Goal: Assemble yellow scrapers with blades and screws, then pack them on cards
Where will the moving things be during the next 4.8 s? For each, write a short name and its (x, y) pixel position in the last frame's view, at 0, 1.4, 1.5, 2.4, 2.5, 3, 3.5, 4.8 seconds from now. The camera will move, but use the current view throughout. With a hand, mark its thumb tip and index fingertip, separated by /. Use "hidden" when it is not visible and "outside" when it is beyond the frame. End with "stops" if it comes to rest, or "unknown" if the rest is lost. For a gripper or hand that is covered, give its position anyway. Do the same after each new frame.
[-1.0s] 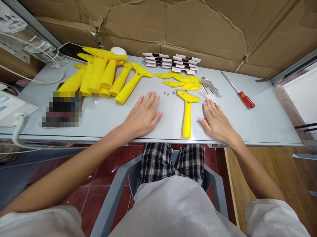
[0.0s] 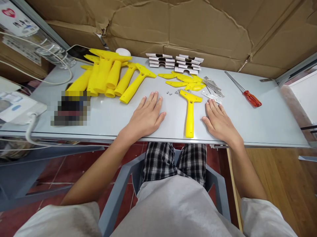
yellow scraper with blade: (190, 113) (193, 117) (192, 117) (186, 118) (186, 118) (186, 118) (186, 118) (183, 118)
left hand: (163, 113)/(160, 99) (170, 91)/(173, 90) (170, 91)/(173, 91) (175, 91)/(176, 93) (175, 92)/(175, 94) (170, 92)/(171, 94) (169, 92)/(173, 94) (186, 100)/(190, 102)
right hand: (202, 117)/(205, 104) (187, 99)/(184, 101) (188, 100)/(184, 101) (191, 93)/(188, 94) (192, 92)/(189, 92) (196, 90)/(192, 89) (202, 86)/(195, 87) (192, 103)/(190, 101)

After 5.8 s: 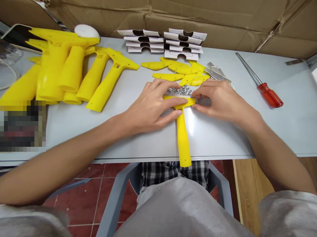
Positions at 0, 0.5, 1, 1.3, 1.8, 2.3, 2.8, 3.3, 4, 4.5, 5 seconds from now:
yellow scraper with blade: (181, 125) (181, 125) (181, 124) (183, 122) (183, 122) (183, 122) (183, 122) (174, 121) (171, 125) (162, 110) (155, 108)
left hand: (177, 111)/(185, 104) (177, 112)/(186, 103) (174, 103)/(180, 83) (163, 91)/(166, 75) (152, 121)/(153, 101) (152, 94)/(156, 86) (173, 102)/(169, 88) (176, 120)/(184, 107) (177, 120)/(187, 111) (173, 98)/(172, 74) (161, 91)/(161, 74)
right hand: (196, 103)/(190, 100) (196, 103)/(190, 100) (196, 102)/(192, 98) (197, 100)/(196, 87) (199, 131)/(201, 108) (199, 128)/(200, 106) (200, 126)/(200, 107) (200, 126)/(199, 109) (202, 125)/(199, 111) (197, 92)/(194, 92) (194, 93)/(190, 97)

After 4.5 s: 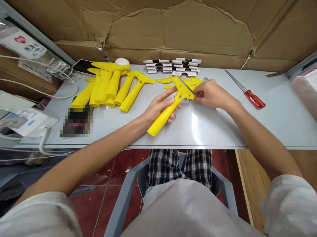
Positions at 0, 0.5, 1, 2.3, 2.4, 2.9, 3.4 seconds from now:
yellow scraper with blade: (170, 109) (166, 107) (165, 109) (173, 116) (173, 116) (173, 116) (171, 115)
small metal screw: hidden hidden (189, 101) hidden hidden hidden (182, 94)
left hand: (178, 100)/(177, 86) (170, 95)/(169, 86) (171, 97)/(171, 87) (182, 106)/(183, 95) (182, 106)/(183, 96) (181, 106)/(183, 95) (179, 104)/(181, 93)
right hand: (196, 98)/(194, 99) (194, 99)/(191, 102) (193, 99)/(191, 102) (182, 94)/(184, 98) (182, 94)/(184, 98) (181, 94)/(184, 97) (190, 92)/(185, 95)

